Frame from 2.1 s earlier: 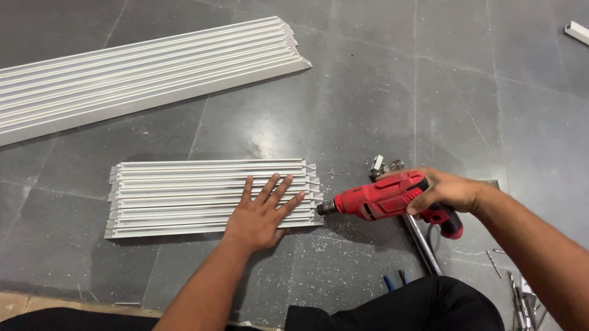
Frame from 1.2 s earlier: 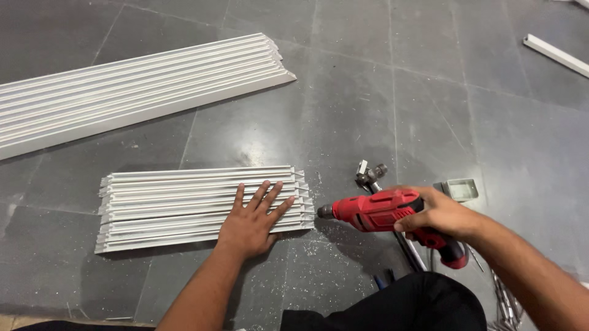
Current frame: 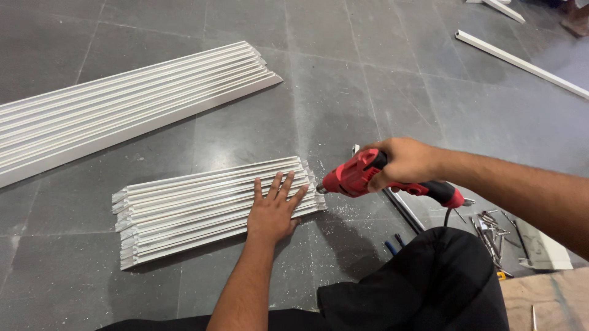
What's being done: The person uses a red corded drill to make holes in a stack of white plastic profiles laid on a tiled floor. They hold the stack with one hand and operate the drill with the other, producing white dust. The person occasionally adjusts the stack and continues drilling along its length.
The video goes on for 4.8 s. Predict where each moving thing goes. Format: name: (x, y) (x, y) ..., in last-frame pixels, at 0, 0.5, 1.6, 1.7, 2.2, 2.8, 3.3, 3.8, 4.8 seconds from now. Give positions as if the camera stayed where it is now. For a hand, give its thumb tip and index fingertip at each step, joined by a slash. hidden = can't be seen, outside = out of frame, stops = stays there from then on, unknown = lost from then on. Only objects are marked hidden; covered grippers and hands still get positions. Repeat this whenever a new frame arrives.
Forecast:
red corded drill: (359, 173) (341, 172) (325, 174) (324, 173) (352, 165) (365, 182) (374, 188) (363, 169) (342, 156)
left hand: (301, 222)/(306, 186) (300, 221)/(306, 185) (298, 222)/(303, 185) (298, 222)/(303, 185) (295, 220)/(299, 185) (294, 224)/(298, 188) (290, 226)/(295, 191) (288, 223)/(289, 186) (294, 218)/(293, 182)
right hand: (370, 192)/(359, 160) (354, 187)/(346, 165) (351, 186)/(327, 171) (349, 183)/(324, 166) (369, 176)/(350, 158) (382, 184)/(365, 179) (392, 198)/(373, 182) (376, 188)/(359, 154) (356, 172)/(346, 152)

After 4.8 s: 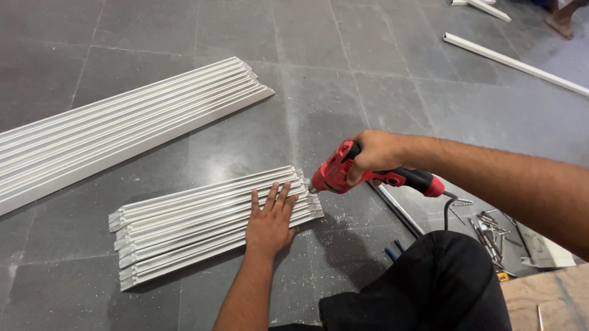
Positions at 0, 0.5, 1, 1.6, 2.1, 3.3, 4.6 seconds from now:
red corded drill: (341, 167) (336, 166) (326, 169) (320, 175) (328, 167) (406, 187) (323, 312)
stack of short white plastic profiles: (215, 226) (215, 226) (211, 226) (208, 227) (203, 233) (210, 231) (203, 212)
left hand: (298, 230)/(295, 194) (297, 232)/(296, 195) (295, 231)/(294, 194) (295, 230)/(291, 194) (289, 231)/(286, 196) (304, 215)/(276, 187) (310, 274)/(321, 270)
right hand: (356, 182)/(344, 162) (349, 178)/(344, 162) (343, 185)/(330, 164) (344, 185)/(324, 172) (347, 178)/(329, 159) (414, 213)/(413, 177) (310, 260)/(303, 243)

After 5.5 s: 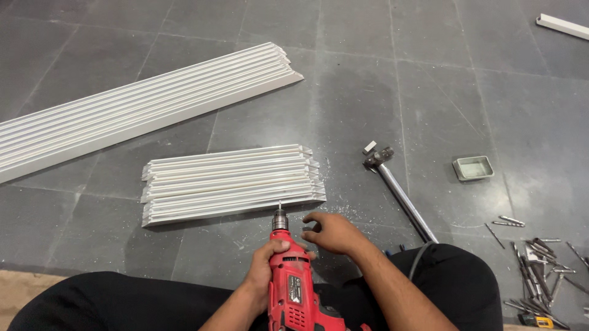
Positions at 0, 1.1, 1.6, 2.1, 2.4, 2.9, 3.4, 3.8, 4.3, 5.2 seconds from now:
red corded drill: (292, 283) (290, 282) (288, 282) (284, 283) (281, 283) (279, 286) (278, 288) (277, 289) (276, 290) (326, 193)
left hand: (284, 243)/(303, 248) (280, 239)/(300, 244) (278, 238)/(298, 243) (274, 240)/(294, 243) (272, 240)/(295, 244) (270, 242)/(291, 246) (269, 245)/(290, 248) (269, 247)/(290, 249) (268, 243)/(291, 254) (280, 186)/(298, 188)
right hand: (303, 236)/(307, 219) (326, 196)/(336, 175) (363, 170)/(332, 172) (363, 176)/(321, 178) (364, 187)/(325, 181) (331, 208)/(318, 217) (334, 219)/(325, 229) (331, 225)/(328, 239) (278, 259)/(281, 246) (329, 234)/(334, 171)

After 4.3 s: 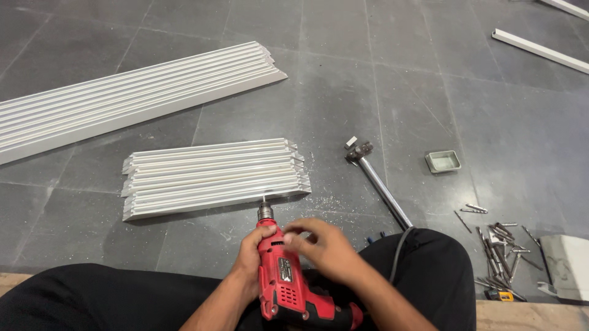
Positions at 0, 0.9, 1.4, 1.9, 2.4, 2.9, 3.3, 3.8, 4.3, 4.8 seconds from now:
red corded drill: (281, 270) (333, 175) (350, 134) (340, 133) (331, 128) (310, 121) (306, 122) (300, 122) (293, 123) (285, 124)
left hand: (272, 226)/(293, 237) (288, 169)/(301, 174) (260, 128)/(249, 133) (261, 130)/(252, 141) (261, 130)/(252, 143) (264, 132)/(252, 141) stops
right hand: (287, 237)/(286, 228) (338, 210)/(340, 155) (358, 145)/(355, 122) (349, 141)/(348, 122) (336, 136)/(335, 118) (309, 130)/(316, 114) (309, 132)/(315, 115) (304, 136)/(309, 118) (304, 133)/(303, 117) (302, 129)/(293, 119)

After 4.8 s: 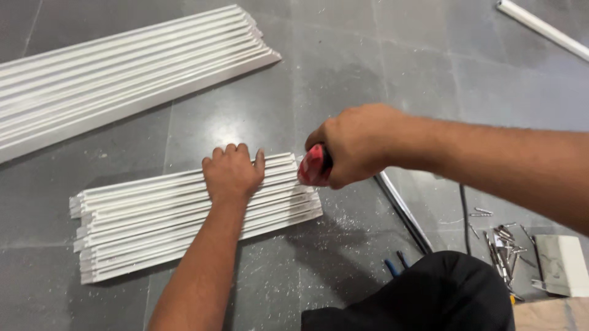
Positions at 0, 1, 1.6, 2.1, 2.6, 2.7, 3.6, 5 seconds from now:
red corded drill: (314, 165) (371, 160) (374, 175) (387, 176) (363, 155) (360, 155) (334, 154) (317, 160)
right hand: (345, 180)/(320, 153) (389, 174)/(360, 145) (395, 173)/(379, 176) (406, 180)/(390, 165) (369, 173)/(361, 137) (367, 174)/(355, 136) (343, 170)/(340, 145) (351, 178)/(324, 150)

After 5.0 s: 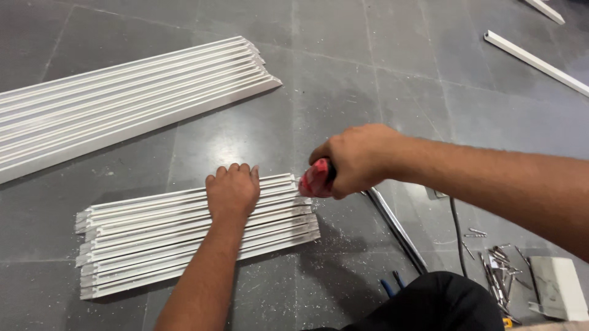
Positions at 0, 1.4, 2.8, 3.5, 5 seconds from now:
red corded drill: (317, 178) (380, 187) (333, 162) (305, 164) (329, 166)
left hand: (255, 168)/(244, 176) (253, 170)/(242, 180) (257, 169)/(236, 183) stops
right hand: (348, 195)/(322, 169) (400, 192)/(385, 181) (346, 176)/(336, 148) (314, 178)/(313, 160) (340, 184)/(334, 150)

